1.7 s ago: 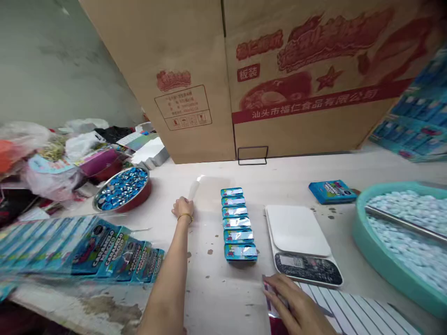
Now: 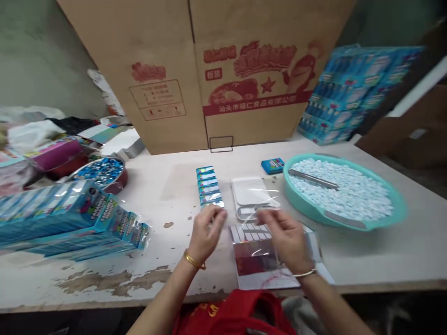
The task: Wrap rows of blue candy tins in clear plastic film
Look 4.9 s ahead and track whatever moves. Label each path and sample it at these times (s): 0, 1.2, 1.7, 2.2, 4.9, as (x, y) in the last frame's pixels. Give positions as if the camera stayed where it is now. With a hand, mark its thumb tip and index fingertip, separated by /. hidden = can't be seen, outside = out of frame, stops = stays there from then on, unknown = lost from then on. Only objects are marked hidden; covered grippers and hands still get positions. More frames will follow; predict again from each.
row of blue candy tins: (209, 188) (209, 188) (209, 188) (209, 188) (213, 210)
clear plastic film sleeve: (248, 207) hidden (219, 280) (254, 257) (219, 260)
white printed paper sheet: (276, 258) outside (21, 265) stops
left hand: (228, 216)/(229, 217) outside (150, 313)/(155, 302) (235, 292)/(242, 283) (206, 197)/(207, 195)

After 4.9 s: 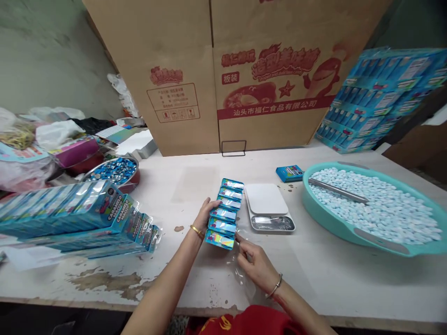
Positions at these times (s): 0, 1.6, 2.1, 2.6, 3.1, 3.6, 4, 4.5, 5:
row of blue candy tins: (225, 214) (203, 314) (200, 306) (196, 296) (196, 296) (196, 296) (196, 296) (196, 296) (185, 321)
clear plastic film sleeve: (234, 270) (225, 268) (213, 256) (223, 238) (213, 228) (209, 216) (211, 218) (207, 228) (186, 303)
left hand: (220, 201)/(220, 199) (204, 291)/(209, 268) (200, 276)/(201, 266) (207, 244)/(209, 242) (201, 236)/(198, 242) (195, 230)/(193, 238) (190, 246)/(190, 246) (188, 253)/(184, 261) outside
right hand: (241, 253)/(247, 260) (222, 251)/(214, 242) unknown

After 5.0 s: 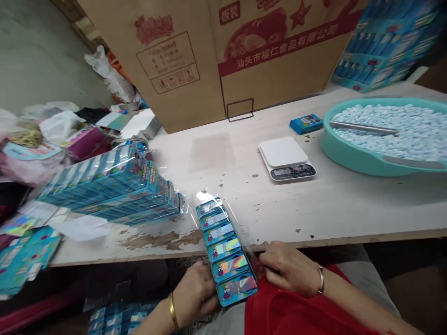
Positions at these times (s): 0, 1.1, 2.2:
row of blue candy tins: (225, 251) (259, 207) (262, 211)
clear plastic film sleeve: (222, 242) (256, 205) (259, 209)
left hand: (220, 291)/(221, 296) (217, 211)/(215, 210) (215, 217)/(210, 224)
right hand: (270, 266)/(269, 273) (298, 211)/(303, 221) (299, 214)/(305, 225)

